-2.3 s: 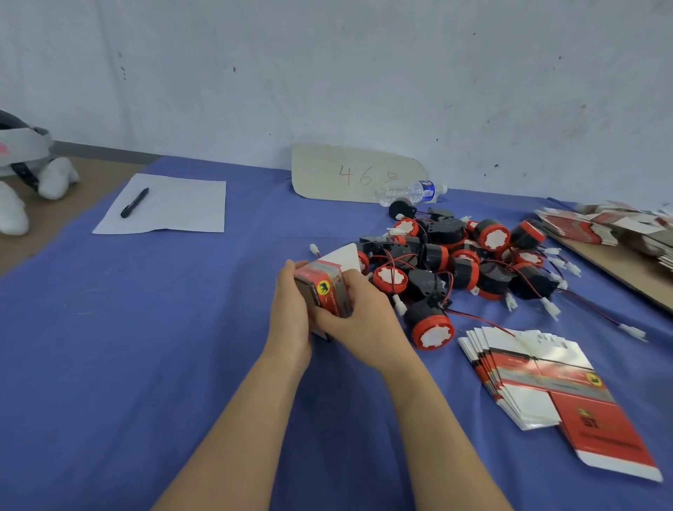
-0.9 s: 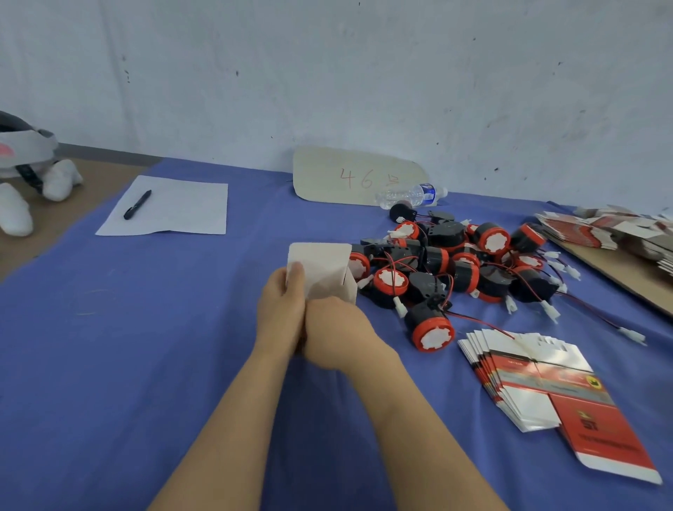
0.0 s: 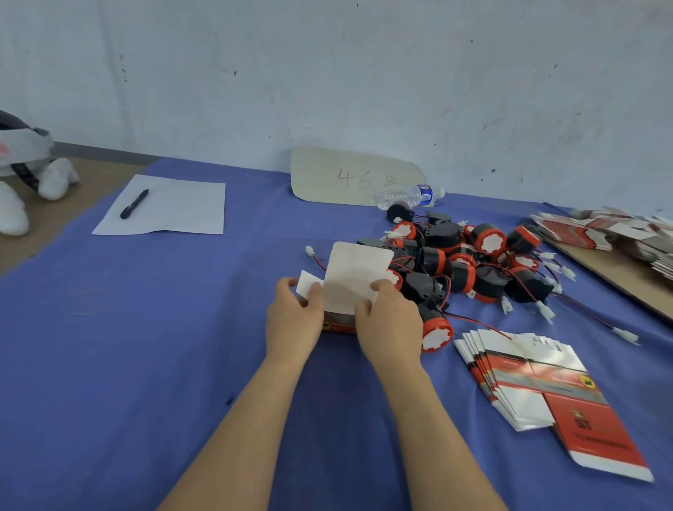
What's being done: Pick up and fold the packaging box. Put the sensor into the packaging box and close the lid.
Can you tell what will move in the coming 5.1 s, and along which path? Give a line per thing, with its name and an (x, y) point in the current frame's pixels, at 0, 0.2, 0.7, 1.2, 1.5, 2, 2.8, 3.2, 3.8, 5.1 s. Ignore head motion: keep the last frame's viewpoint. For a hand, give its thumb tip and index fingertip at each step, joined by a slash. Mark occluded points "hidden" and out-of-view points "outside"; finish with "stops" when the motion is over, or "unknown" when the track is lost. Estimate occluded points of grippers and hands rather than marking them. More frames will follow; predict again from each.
red and white packaging box: (342, 306) (349, 283) (331, 300) (323, 299) (318, 297) (303, 288) (331, 291) (332, 304) (330, 308) (340, 294)
black and red wired sensor: (372, 251) (372, 251) (372, 251) (372, 251) (372, 251) (372, 251) (390, 233) (360, 301) (327, 290) (337, 292)
left hand: (313, 281)/(300, 278) (311, 248)/(329, 248) (300, 247)/(335, 271) (294, 246)/(342, 266) (293, 245)/(338, 261) (273, 253)/(256, 250) (339, 281)/(315, 267) (342, 323)/(320, 299) (341, 321)/(322, 305) (359, 307)/(354, 293)
right hand: (371, 296)/(376, 280) (382, 300)/(384, 275) (400, 260)/(392, 273) (349, 291)/(348, 308) (353, 284)/(342, 292) (364, 286)/(368, 271) (438, 183)/(422, 164) (403, 239)/(389, 225) (318, 268)/(320, 270) (386, 271)/(375, 274)

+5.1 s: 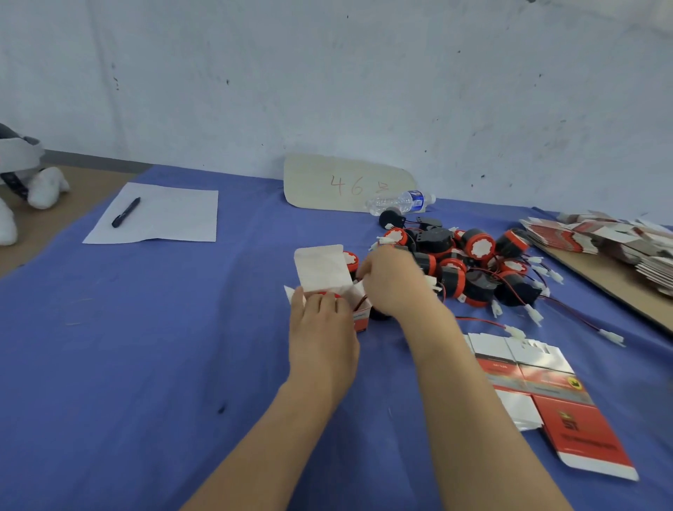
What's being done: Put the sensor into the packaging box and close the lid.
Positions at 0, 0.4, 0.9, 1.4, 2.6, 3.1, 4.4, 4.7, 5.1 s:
red and white packaging box: (331, 300) (334, 303) (334, 304) (333, 305) (340, 297) (341, 296) (344, 312) (345, 310) (338, 313)
left hand: (350, 313)/(345, 299) (346, 308)/(346, 293) (352, 308)/(340, 291) (339, 308)/(350, 284) (348, 318)/(364, 288) (362, 315)/(370, 307) (314, 284)/(310, 270) (326, 292)/(340, 292) (318, 295)/(318, 264)
right hand: (376, 277)/(366, 280) (356, 290)/(339, 292) (357, 277)/(365, 244) (362, 281)/(350, 272) (375, 285)/(377, 290) (372, 283)/(371, 280) (355, 298)/(359, 284) (354, 300)/(378, 258) (332, 312)/(329, 291)

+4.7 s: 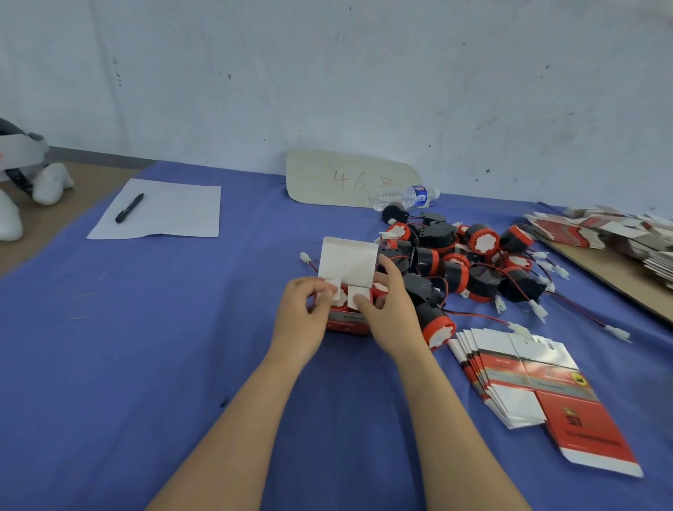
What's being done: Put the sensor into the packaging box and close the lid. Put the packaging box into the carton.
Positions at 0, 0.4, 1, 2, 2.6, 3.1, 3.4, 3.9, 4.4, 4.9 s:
red and white packaging box: (347, 306) (340, 308) (341, 312) (342, 306) (342, 306) (342, 302) (641, 246) hidden hidden hidden
red and white packaging box: (557, 392) (557, 392) (557, 392) (557, 392) (557, 392) (557, 392) (557, 392) (557, 392) (566, 391) (642, 308)
left hand: (328, 287)/(342, 287) (320, 290)/(319, 259) (327, 298)/(346, 284) (315, 291)/(329, 283) (318, 292)/(328, 291) (323, 283)/(330, 272) (600, 202)/(587, 179) unknown
right hand: (356, 295)/(380, 253) (333, 307)/(330, 287) (351, 290)/(337, 283) (343, 295)/(364, 277) (352, 301)/(370, 277) (364, 299)/(376, 272) outside unknown

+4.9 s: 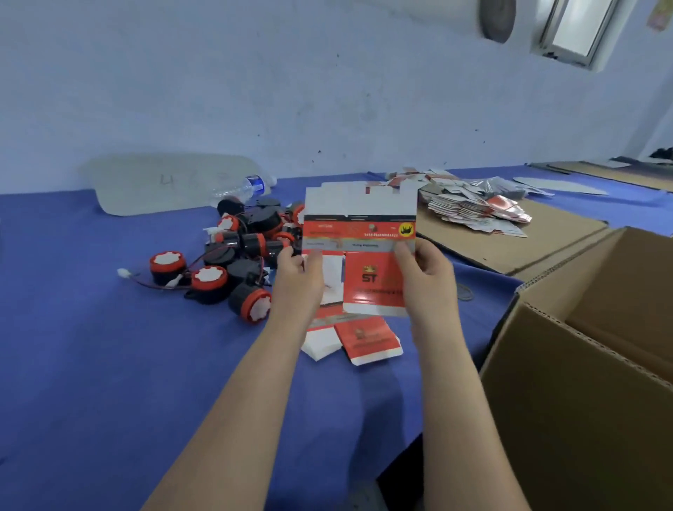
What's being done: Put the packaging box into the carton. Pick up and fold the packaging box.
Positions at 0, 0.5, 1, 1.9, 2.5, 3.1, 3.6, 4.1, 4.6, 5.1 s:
red and white packaging box: (361, 240) (125, 245) (91, 286) (124, 304) (119, 304) (125, 322) (137, 322) (116, 269) (121, 293) (127, 306)
left hand: (313, 245)/(301, 241) (95, 229)/(86, 241) (55, 262)/(69, 267) (82, 266)/(81, 263) (81, 271)/(81, 261) (45, 272)/(96, 286) (60, 266)/(98, 261) (44, 268)/(36, 238) (76, 282)/(93, 267) (94, 308)/(85, 281)
right hand: (399, 244)/(391, 257) (156, 244)/(183, 213) (93, 290)/(128, 248) (152, 270)/(145, 247) (121, 266)/(116, 274) (116, 280)/(112, 291) (131, 295)/(123, 293) (144, 261)/(129, 249) (140, 287)/(136, 267) (140, 294)/(130, 312)

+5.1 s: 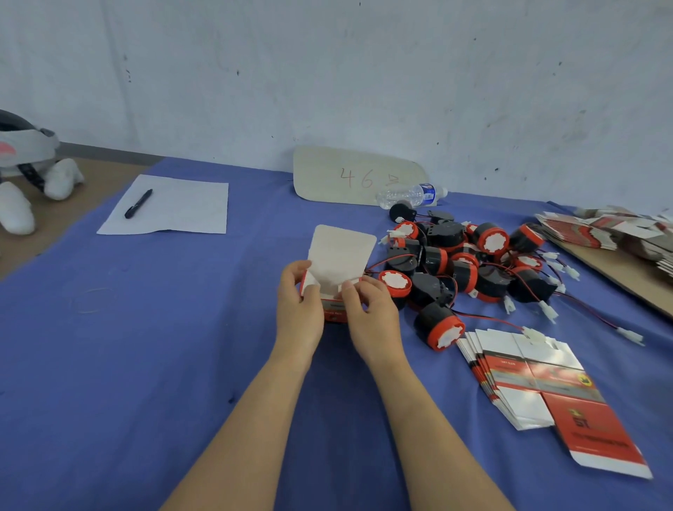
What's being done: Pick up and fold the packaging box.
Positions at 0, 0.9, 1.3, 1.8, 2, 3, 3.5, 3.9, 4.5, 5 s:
red and white packaging box: (334, 292) (324, 286) (333, 286) (340, 282) (344, 286) (338, 312) (336, 301) (308, 279) (327, 283) (338, 303)
black and red wired sensor: (394, 287) (394, 287) (394, 287) (394, 287) (394, 287) (394, 287) (394, 287) (387, 284) (407, 222) (336, 290)
left hand: (310, 285)/(311, 259) (309, 251)/(322, 262) (316, 250)/(308, 236) (308, 242)/(343, 249) (314, 250)/(360, 258) (299, 268)/(294, 261) (305, 267)/(322, 286) (280, 272)/(270, 269) (295, 276)/(290, 271) (302, 284)/(308, 279)
right hand: (345, 283)/(334, 298) (345, 268)/(328, 271) (369, 258)/(340, 273) (393, 259)/(372, 290) (369, 276)/(347, 295) (381, 281)/(378, 271) (364, 298)/(352, 298) (380, 299)/(385, 264) (395, 202)/(427, 224) (328, 265)/(356, 290)

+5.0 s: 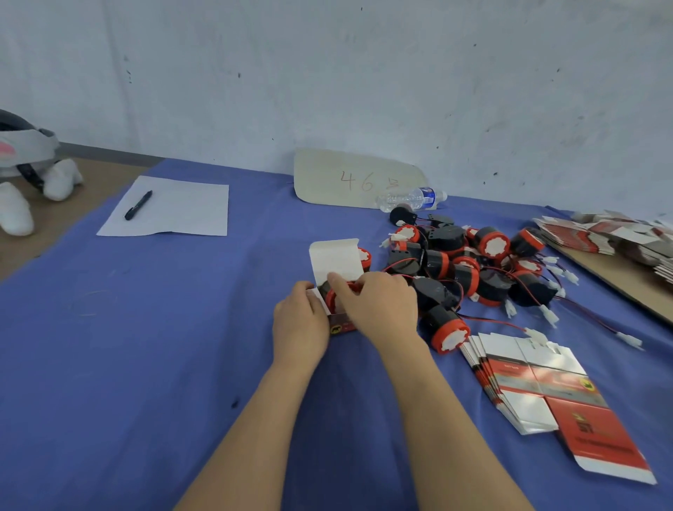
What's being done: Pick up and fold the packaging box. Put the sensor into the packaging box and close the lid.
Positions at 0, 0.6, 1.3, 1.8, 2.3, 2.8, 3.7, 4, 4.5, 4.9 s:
left hand: (305, 288)/(310, 283) (304, 291)/(311, 286) (306, 290)/(315, 287) (307, 295)/(316, 289) (304, 294)/(310, 286) (300, 298)/(307, 279) (326, 289)/(309, 280) stops
right hand: (332, 269)/(359, 294) (332, 300)/(346, 293) (342, 272)/(373, 298) (313, 290)/(343, 283) (314, 289)/(351, 292) (322, 282)/(350, 274) (341, 290)/(338, 288) (407, 287)/(392, 280) (359, 288)/(348, 290) (370, 271)/(367, 252)

